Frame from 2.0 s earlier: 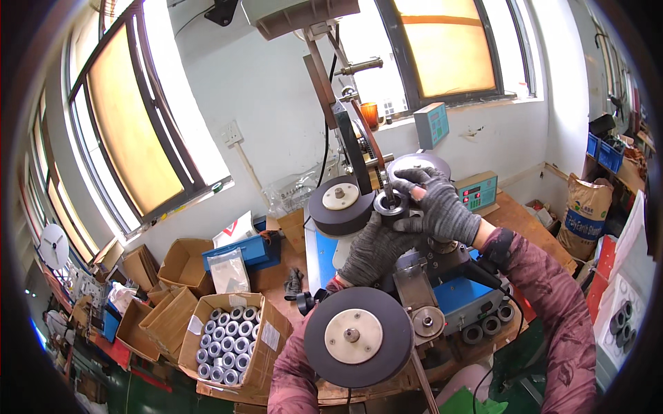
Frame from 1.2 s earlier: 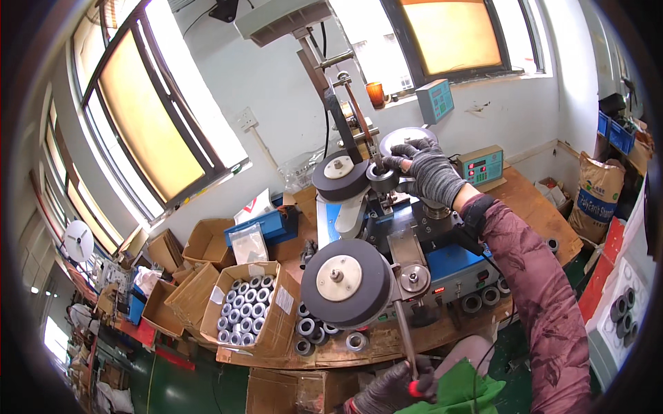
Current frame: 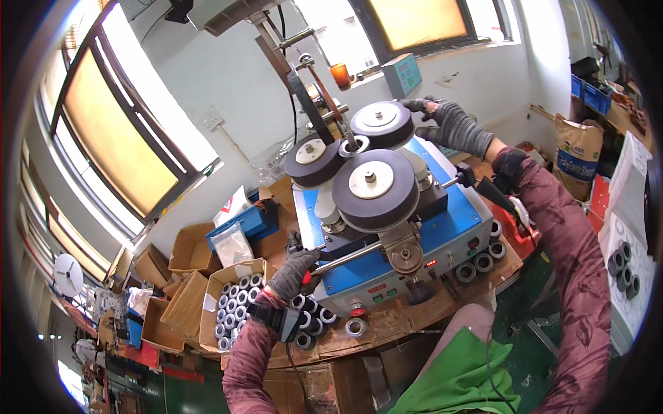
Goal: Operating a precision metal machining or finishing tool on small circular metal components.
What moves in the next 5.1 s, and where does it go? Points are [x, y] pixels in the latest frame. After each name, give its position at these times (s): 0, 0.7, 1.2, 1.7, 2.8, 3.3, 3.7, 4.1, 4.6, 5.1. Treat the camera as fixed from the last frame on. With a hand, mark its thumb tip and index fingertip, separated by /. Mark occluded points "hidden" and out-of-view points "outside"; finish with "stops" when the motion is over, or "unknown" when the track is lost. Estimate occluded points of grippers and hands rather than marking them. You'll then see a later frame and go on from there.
left hand: [319, 255]/[327, 262] [323, 264]/[322, 256] [327, 259]/[324, 251] [363, 234]/[371, 222] [343, 157]/[342, 151] [338, 157]/[338, 150] [345, 150]/[345, 144] [344, 158]/[343, 144] [470, 333]/[479, 316] [473, 250]/[472, 229]
right hand: [417, 133]/[406, 102] outside [297, 4]/[298, 9] [389, 238]/[386, 232] [448, 214]/[443, 213] [408, 160]/[405, 159] [363, 136]/[351, 131] [348, 131]/[346, 131] [351, 129]/[347, 127] [357, 132]/[357, 125]

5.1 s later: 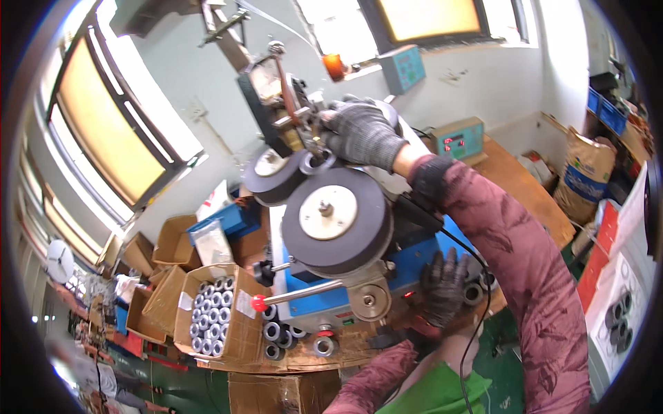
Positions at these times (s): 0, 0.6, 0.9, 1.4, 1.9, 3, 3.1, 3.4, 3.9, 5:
left hand: [459, 279]/[461, 255] [461, 286]/[459, 258] [465, 286]/[460, 257] [463, 283]/[460, 258] [462, 285]/[461, 259] [464, 287]/[461, 261] [464, 288]/[460, 261] [462, 286]/[459, 261] [461, 287]/[458, 261] [459, 297]/[456, 269]

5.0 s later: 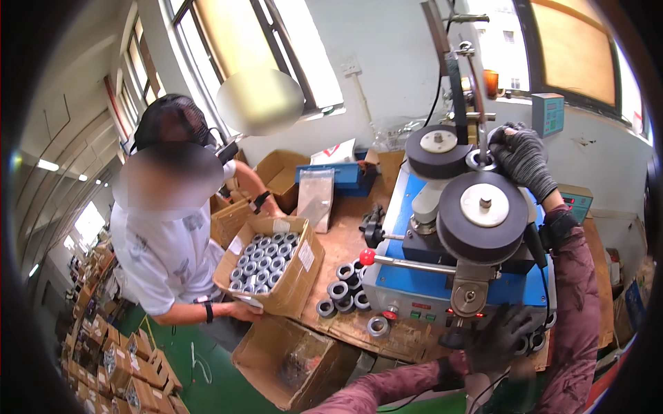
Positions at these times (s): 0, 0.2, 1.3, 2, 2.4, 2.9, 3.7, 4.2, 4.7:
silvery tape-wrapped ring core: [378, 326] [378, 326] [378, 326] [378, 326] [378, 326] [378, 326] [377, 320] [423, 378] [435, 376]
left hand: [516, 342]/[529, 314] [436, 377]/[444, 365] [428, 378]/[432, 377] [428, 381]/[427, 388] [427, 381]/[424, 389] [411, 379]/[413, 377] [378, 334]/[383, 319] [407, 387]/[422, 362] [427, 381]/[434, 357]
right hand: [495, 147]/[496, 144] [505, 139]/[505, 135] [506, 141]/[506, 135] [491, 147]/[490, 142] [496, 146]/[497, 144] [540, 154]/[533, 149] [515, 385]/[503, 388] [434, 385]/[418, 375] [457, 406]/[447, 396]

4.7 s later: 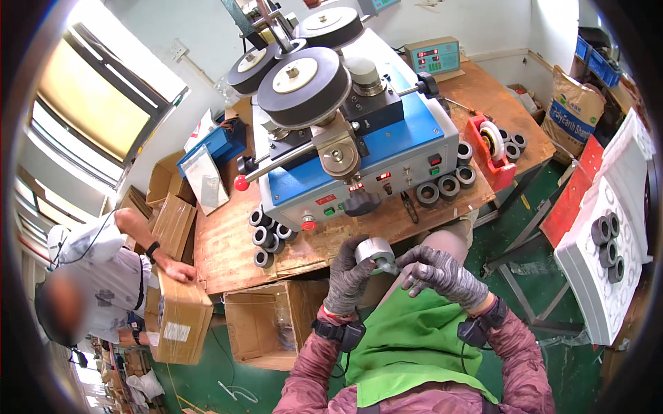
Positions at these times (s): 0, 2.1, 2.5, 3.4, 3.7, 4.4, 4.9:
silvery tape-wrapped ring core: [374, 253] [358, 271] [202, 326] [254, 328] [254, 329] [264, 333] [262, 333]
small black snips: [409, 207] [409, 207] [409, 207] [329, 259] [272, 324] [271, 323] [370, 224]
left hand: [373, 262]/[366, 239] [358, 280]/[373, 267] [211, 325]/[211, 329] [256, 330]/[263, 326] [255, 331]/[262, 324] [265, 336]/[271, 329] [258, 337]/[263, 328]
right hand: [416, 267]/[405, 265] [381, 257]/[372, 263] [424, 214]/[430, 216] [339, 266]/[342, 264] [278, 326]/[284, 330] [278, 327]/[284, 334] [374, 226]/[380, 215]

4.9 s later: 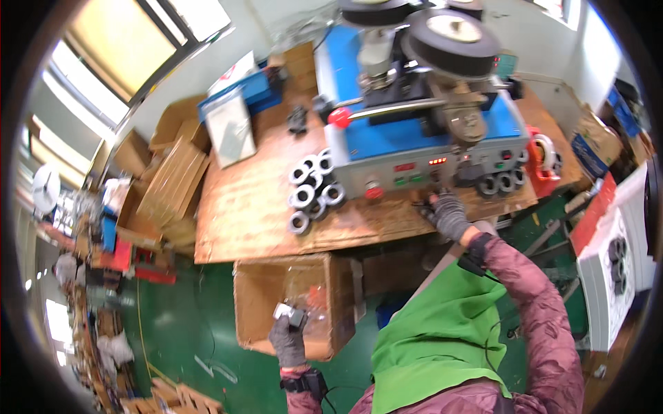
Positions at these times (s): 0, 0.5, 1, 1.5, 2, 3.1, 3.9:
silvery tape-wrapped ring core: [289, 315] [356, 265] [380, 237] [380, 237] [383, 236] [436, 258] [471, 255]
piece of clear tape: hidden hidden hidden [550, 186] [547, 183] [461, 245] hidden
left hand: [282, 318]/[284, 307] [350, 269]/[351, 259] [376, 234]/[380, 231] [375, 234]/[379, 232] [377, 232]/[380, 230] [440, 265]/[438, 251] [462, 266]/[456, 259]
right hand: [426, 207]/[432, 198] [538, 177]/[540, 173] [543, 173]/[546, 168] [551, 193]/[548, 198] [547, 189]/[545, 193] [465, 261]/[472, 244] [459, 259]/[458, 243]

